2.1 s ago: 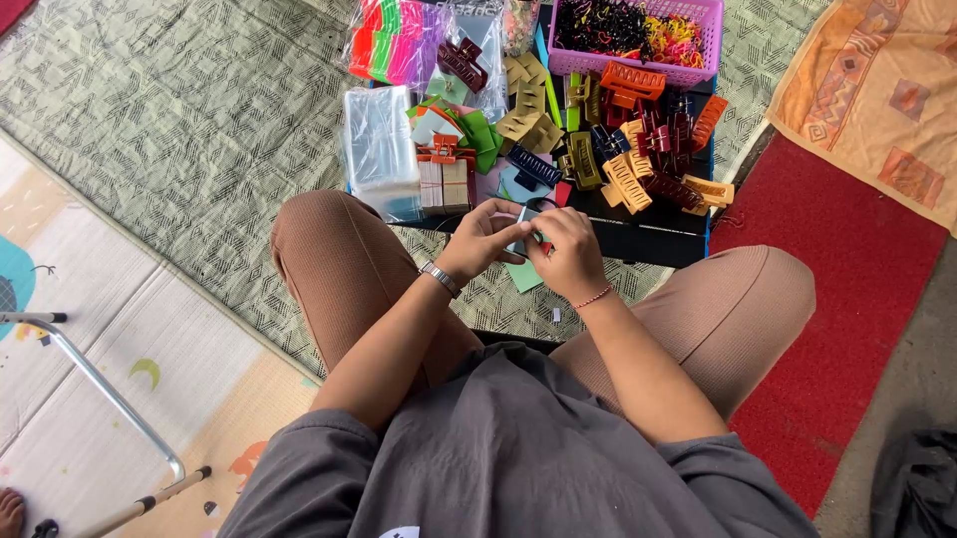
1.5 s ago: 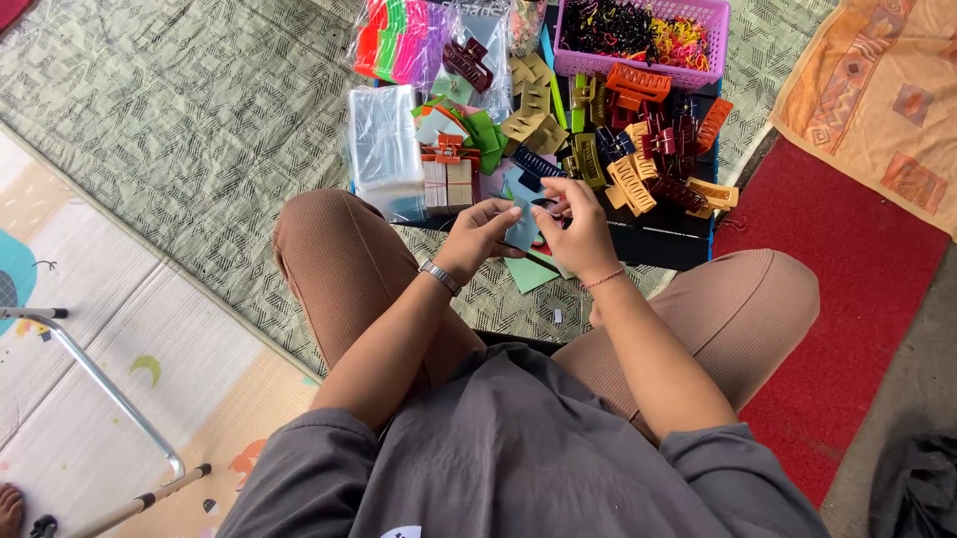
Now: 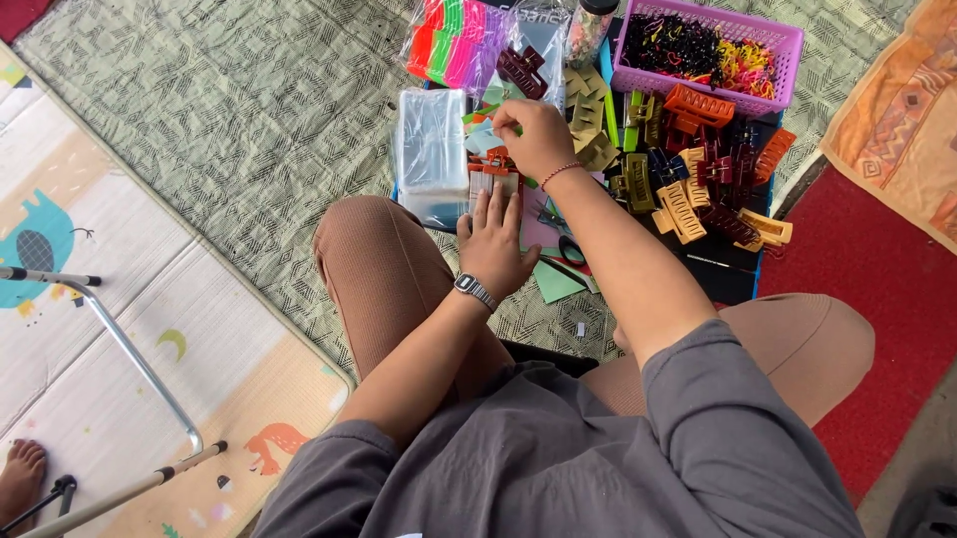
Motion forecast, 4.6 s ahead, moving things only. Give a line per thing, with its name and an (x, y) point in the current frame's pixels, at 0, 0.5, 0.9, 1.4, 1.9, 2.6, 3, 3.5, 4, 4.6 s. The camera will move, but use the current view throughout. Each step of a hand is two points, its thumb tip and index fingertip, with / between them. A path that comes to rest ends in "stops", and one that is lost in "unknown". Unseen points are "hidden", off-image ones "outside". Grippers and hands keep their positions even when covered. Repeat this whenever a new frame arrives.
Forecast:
light blue paper square: (567, 205) (567, 205) (567, 205) (567, 205) (567, 205) (567, 205) (567, 205) (567, 205) (565, 221) (588, 218)
black-handled scissors: (564, 238) (564, 238) (564, 238) (564, 238) (579, 233) (604, 224) (602, 226) (594, 226) (593, 224) hidden
left hand: (534, 247)/(511, 191) (535, 247)/(512, 192) (539, 249)/(517, 196) (564, 251)/(549, 239) (559, 255)/(544, 252) (579, 266)/(566, 236) (557, 243)/(562, 236) (561, 242)/(558, 233) (553, 234)/(561, 227) (550, 212)/(559, 192)
right hand: (503, 129)/(496, 129) (509, 135)/(507, 133) (520, 129)/(524, 95) (576, 251)/(595, 222) (573, 260)/(587, 238) (594, 249)/(612, 233) (599, 245)/(613, 231) (596, 246)/(603, 233) (595, 245)/(605, 230) (588, 234)/(593, 222)

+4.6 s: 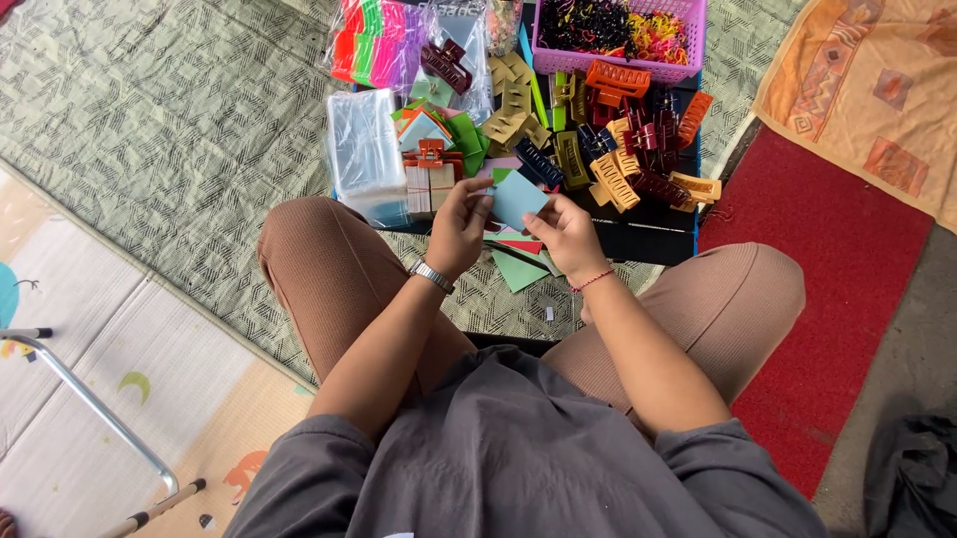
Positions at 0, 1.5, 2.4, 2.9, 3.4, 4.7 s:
light blue paper square: (517, 200) (520, 218) (514, 213) (518, 222) (514, 219) (501, 201)
left hand: (483, 200)/(489, 180) (510, 219)/(511, 204) (511, 218)/(504, 209) (515, 231)/(506, 191) (511, 222)/(485, 176) (512, 216)/(496, 196)
right hand: (524, 216)/(528, 204) (544, 217)/(529, 207) (519, 222)/(525, 214) (535, 212)/(534, 211) (525, 218)/(530, 213) (515, 234)/(515, 224)

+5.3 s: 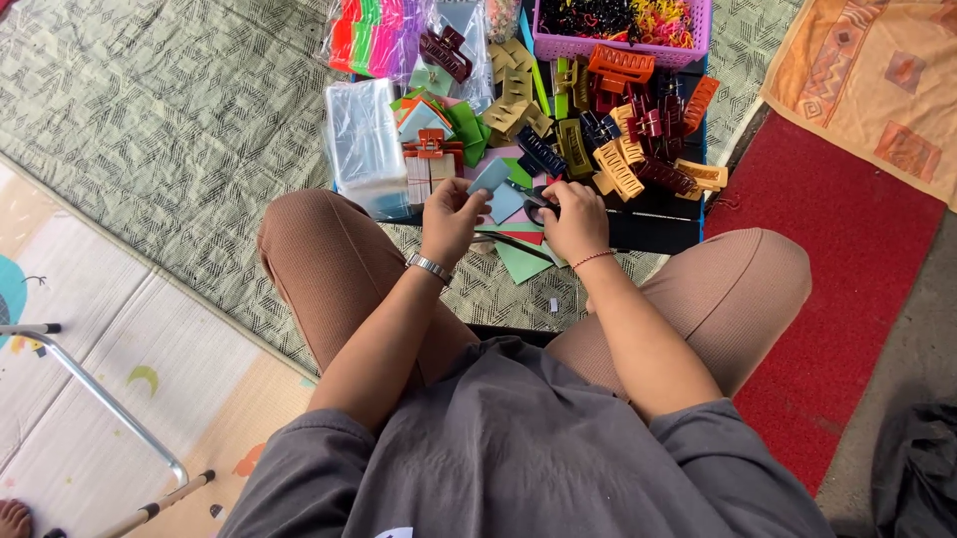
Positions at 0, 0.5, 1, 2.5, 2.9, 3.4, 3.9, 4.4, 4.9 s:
light blue paper square: (489, 178) (516, 195) (484, 164) (499, 183) stops
black-handled scissors: (538, 202) (563, 178) (522, 218) (512, 231) stops
left hand: (483, 194)/(479, 189) (506, 209)/(500, 205) (476, 180)/(472, 172) (487, 197)/(468, 167) stops
right hand: (542, 214)/(545, 198) (564, 190)/(570, 176) (507, 244)/(514, 213) (497, 244)/(498, 232) stops

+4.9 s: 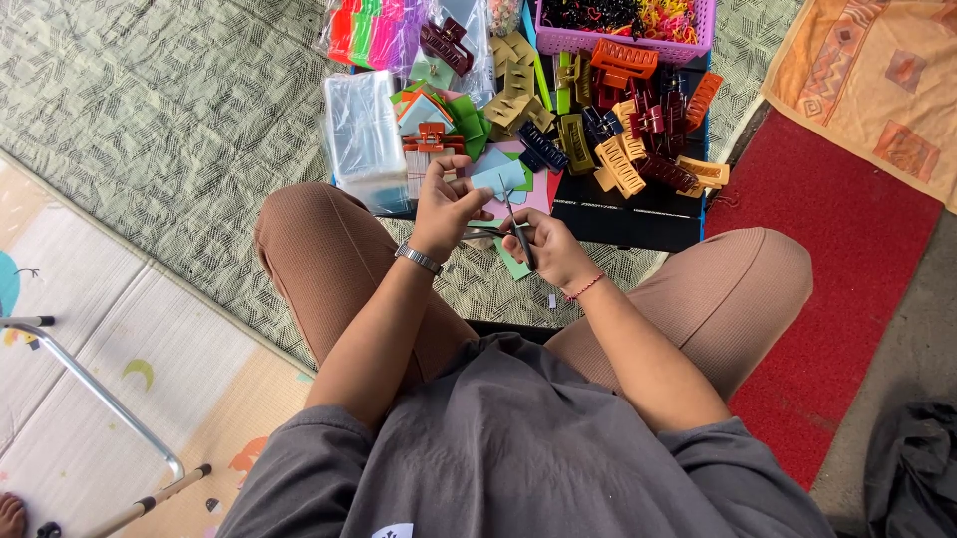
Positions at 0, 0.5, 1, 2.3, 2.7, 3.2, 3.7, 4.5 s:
light blue paper square: (498, 178) (498, 177) (472, 175) (515, 214) (519, 208) (514, 206) (514, 208) (524, 208)
black-handled scissors: (516, 227) (516, 228) (525, 230) (526, 202) stops
left hand: (486, 192)/(464, 161) (486, 192)/(464, 161) (462, 174)/(460, 166) (513, 220)/(503, 188) (519, 224)/(511, 213) (498, 194)/(495, 205) (503, 194)/(500, 201) (521, 216)/(514, 210)
right hand: (501, 240)/(501, 228) (500, 242)/(501, 229) (500, 242)/(524, 216) (526, 225)/(524, 222) (518, 229)/(528, 225) (529, 204)/(537, 213) (522, 212)/(525, 205) (516, 212)/(526, 222)

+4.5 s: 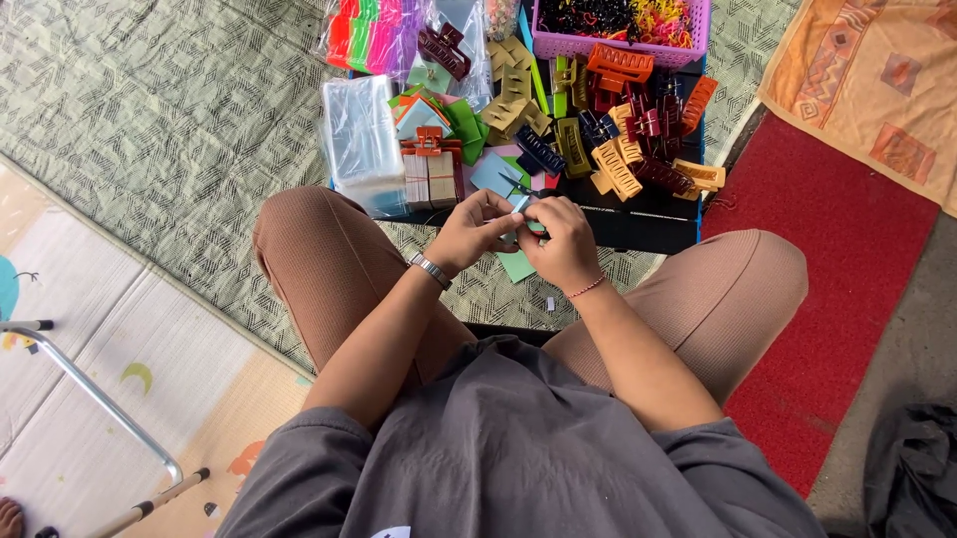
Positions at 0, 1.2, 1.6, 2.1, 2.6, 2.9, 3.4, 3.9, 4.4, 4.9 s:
light blue paper square: (522, 211) (459, 131) (424, 121) (415, 119) (419, 122) (414, 120) (424, 124) stops
light blue paper square: (492, 175) (492, 175) (492, 175) (492, 175) (492, 175) (492, 175) (487, 176) (497, 176) (521, 196) (520, 202)
left hand: (518, 218)/(511, 213) (474, 216)/(453, 173) (476, 219)/(453, 174) (473, 216)/(448, 172) (474, 218)/(448, 170) (473, 217)/(448, 169) (501, 233)/(497, 214) (503, 237)/(498, 223) (508, 210)/(503, 194) (509, 211)/(504, 213)
right hand: (513, 215)/(524, 224) (472, 128)/(476, 121) (441, 111)/(437, 104) (431, 110)/(426, 107) (433, 115)/(431, 114) (430, 116)/(434, 120) (499, 203)/(502, 188) (504, 195)/(512, 193) (538, 196)/(543, 196) (536, 206)/(538, 209)

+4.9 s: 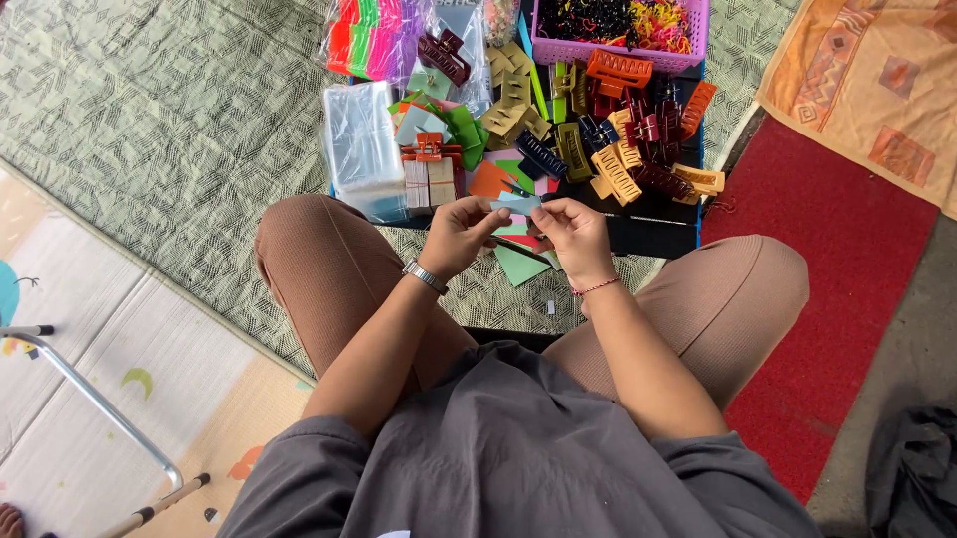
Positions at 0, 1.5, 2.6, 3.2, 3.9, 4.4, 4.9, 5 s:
light blue paper square: (516, 206) (511, 220) (494, 193) (488, 181) (489, 188) (502, 204) (507, 212) (507, 212)
black-handled scissors: (528, 197) (528, 197) (537, 216) (542, 200) (522, 256) (511, 263) stops
left hand: (506, 215)/(501, 217) (507, 233)/(491, 199) (487, 203)/(480, 200) (486, 202)/(475, 201) (482, 201)/(474, 198) (495, 215)/(481, 196) (500, 222)/(484, 200) (500, 221)/(484, 200)
right hand: (532, 210)/(535, 213) (520, 228)/(539, 205) (541, 230)/(550, 215) (545, 224)/(564, 195) (495, 279)/(509, 248) (484, 271)/(494, 258) stops

